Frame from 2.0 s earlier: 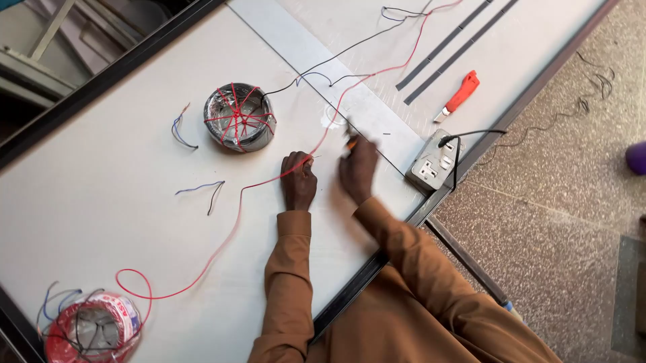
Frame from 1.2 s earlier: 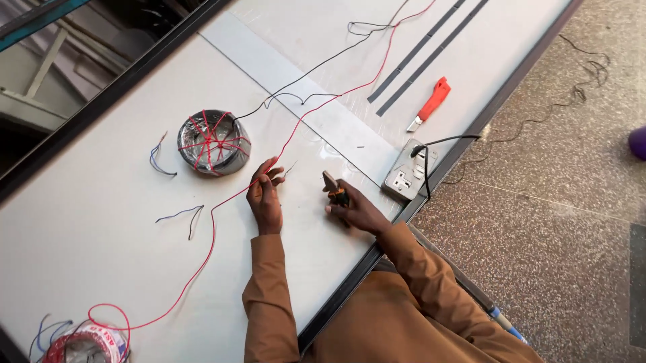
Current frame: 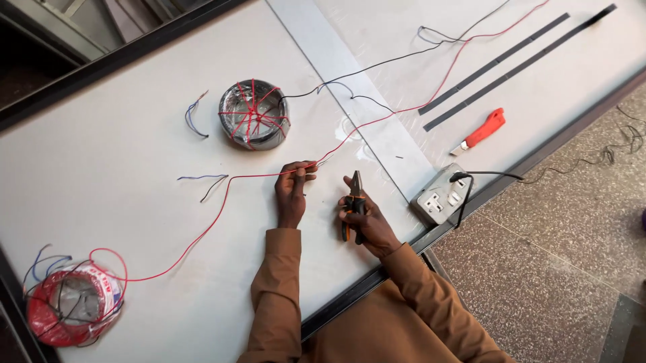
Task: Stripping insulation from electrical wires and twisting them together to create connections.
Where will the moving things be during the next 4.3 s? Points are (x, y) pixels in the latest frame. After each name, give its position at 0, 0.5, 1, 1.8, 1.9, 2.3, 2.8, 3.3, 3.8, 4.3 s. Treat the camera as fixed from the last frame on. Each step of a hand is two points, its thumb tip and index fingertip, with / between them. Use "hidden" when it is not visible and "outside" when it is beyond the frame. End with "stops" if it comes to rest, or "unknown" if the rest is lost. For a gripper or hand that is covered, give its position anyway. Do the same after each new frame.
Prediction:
pliers with black and orange handles: (354, 205) (338, 213) (324, 190) (322, 184) (320, 185) (323, 184) (316, 177) (318, 177) (325, 176) (325, 184)
left hand: (300, 168)/(304, 166) (284, 167)/(293, 168) (280, 169)/(290, 170) (280, 166)/(288, 159) (282, 167)/(290, 157) (283, 165)/(292, 157) (277, 165)/(285, 159) (283, 161)/(293, 159) (274, 176)/(264, 181) (301, 166)/(304, 162)
right hand: (340, 215)/(344, 181) (328, 228)/(323, 201) (318, 206)/(309, 181) (324, 202)/(311, 186) (322, 201)/(309, 182) (326, 200)/(313, 179) (311, 196)/(308, 183) (317, 193)/(313, 179) (320, 198)/(316, 179) (324, 197)/(317, 178)

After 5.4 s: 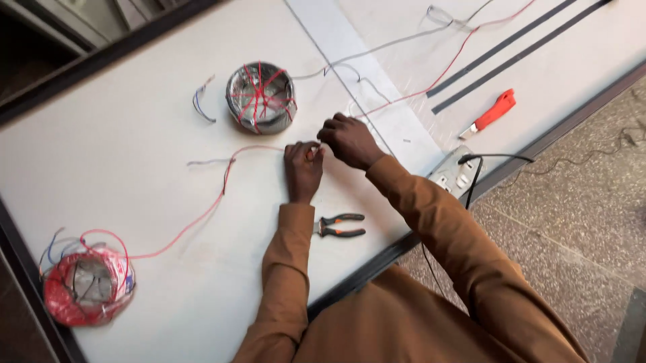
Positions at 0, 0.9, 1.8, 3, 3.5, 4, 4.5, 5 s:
right hand: (324, 139)/(325, 143) (318, 140)/(321, 143) (329, 127)/(327, 123) (323, 143)/(328, 144) (319, 146)/(323, 142) (322, 140)/(329, 142) (322, 146)/(325, 142) (323, 140)/(324, 128)

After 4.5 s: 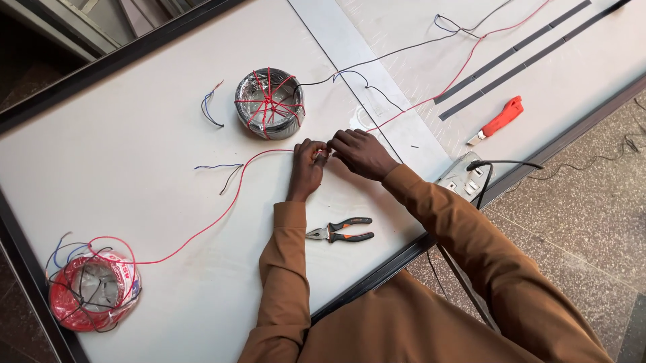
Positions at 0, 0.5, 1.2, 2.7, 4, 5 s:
left hand: (326, 151)/(327, 150) (326, 152)/(328, 153) (321, 157)/(328, 156) (322, 153)/(323, 154) (323, 167)/(321, 156) (263, 117)/(240, 103)
right hand: (333, 152)/(336, 149) (333, 146)/(334, 134) (329, 151)/(340, 161) (332, 151)/(336, 153) (350, 177)/(349, 168) (326, 138)/(318, 102)

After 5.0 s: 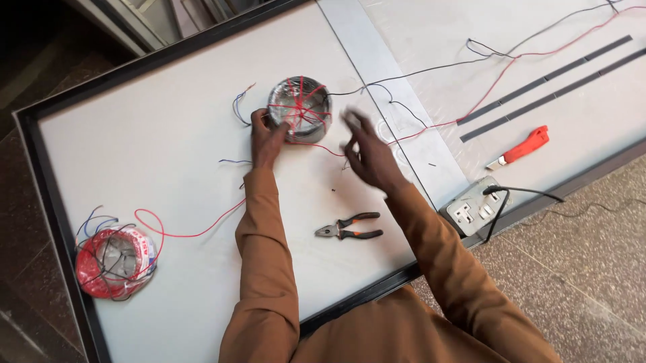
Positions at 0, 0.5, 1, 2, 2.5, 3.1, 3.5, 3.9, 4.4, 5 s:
pliers with black and orange handles: (348, 228) (348, 228) (348, 228) (348, 228) (340, 231) (304, 221) (307, 217) (312, 213) (330, 212) (367, 203)
black wire coil tied with red wire: (300, 110) (272, 130) (151, 185) (142, 187) stops
long black wire: (396, 78) (360, 111) (291, 125) (286, 122) (278, 137) (276, 114) (277, 125) (284, 121) (296, 121) (296, 121)
left hand: (288, 124)/(269, 109) (267, 138)/(229, 119) (140, 197)/(126, 213) (203, 129)/(211, 128) (254, 140)/(243, 121) (228, 129)/(243, 128) (227, 138)/(243, 139) (269, 141)/(274, 131) (307, 172)/(311, 168) (350, 191)/(344, 170)
right hand: (344, 149)/(340, 114) (396, 121)/(387, 110) (316, 191)/(304, 175) (334, 123)/(332, 120) (358, 251)/(351, 210) (298, 235)/(292, 224) (300, 233)/(296, 212) (305, 231)/(300, 209) (321, 226)/(319, 204) (355, 209)/(363, 188)

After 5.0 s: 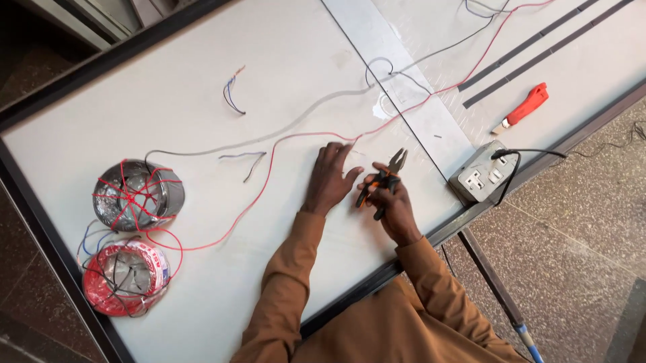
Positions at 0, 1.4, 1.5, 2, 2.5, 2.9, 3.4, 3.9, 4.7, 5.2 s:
pliers with black and orange handles: (384, 182) (361, 121) (361, 121) (353, 127) (344, 121) (343, 132) (346, 137) stops
long red wire: (352, 139) (338, 138) (341, 137) (367, 159) stops
long black wire: (308, 112) (308, 112) (308, 112) (308, 112) (315, 106) (326, 131) (328, 135) (328, 132) (337, 130) (348, 128)
left hand: (360, 169)/(351, 148) (321, 127)/(313, 140) (327, 128)/(325, 137) (319, 131)/(309, 120) (298, 121)/(308, 114) (308, 145)/(318, 138) (309, 147)/(318, 141) (309, 142)/(315, 132) (302, 124)/(315, 123) (337, 131)/(340, 129)
right hand: (369, 189)/(373, 165) (363, 141)/(357, 124) (360, 142)/(357, 122) (349, 140)/(346, 133) (349, 143)/(341, 126) (352, 152)/(344, 136) (344, 158)/(344, 146) (343, 162)/(337, 146) (343, 161)/(341, 139) (342, 160)/(340, 136)

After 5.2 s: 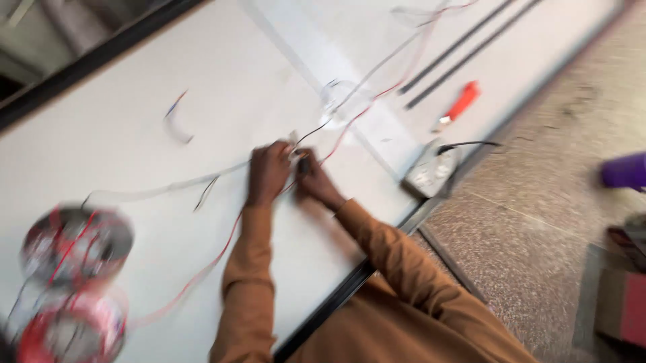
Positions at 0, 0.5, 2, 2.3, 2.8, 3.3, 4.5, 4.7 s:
pliers with black and orange handles: (301, 157) (301, 203) (312, 217) stops
long black wire: (295, 146) (278, 143) (295, 156) stops
left hand: (289, 149)/(292, 147) (276, 146)/(279, 148) (303, 160)/(294, 157) (299, 160)/(290, 158) (297, 163)/(296, 164) (293, 160)/(295, 159) stops
right hand: (300, 176)/(295, 153) (300, 223)/(290, 186) (298, 149)/(297, 148) (295, 150)/(297, 149) (298, 154)/(300, 151) (306, 150)/(306, 148) (300, 155)/(302, 157) (300, 150)/(306, 151)

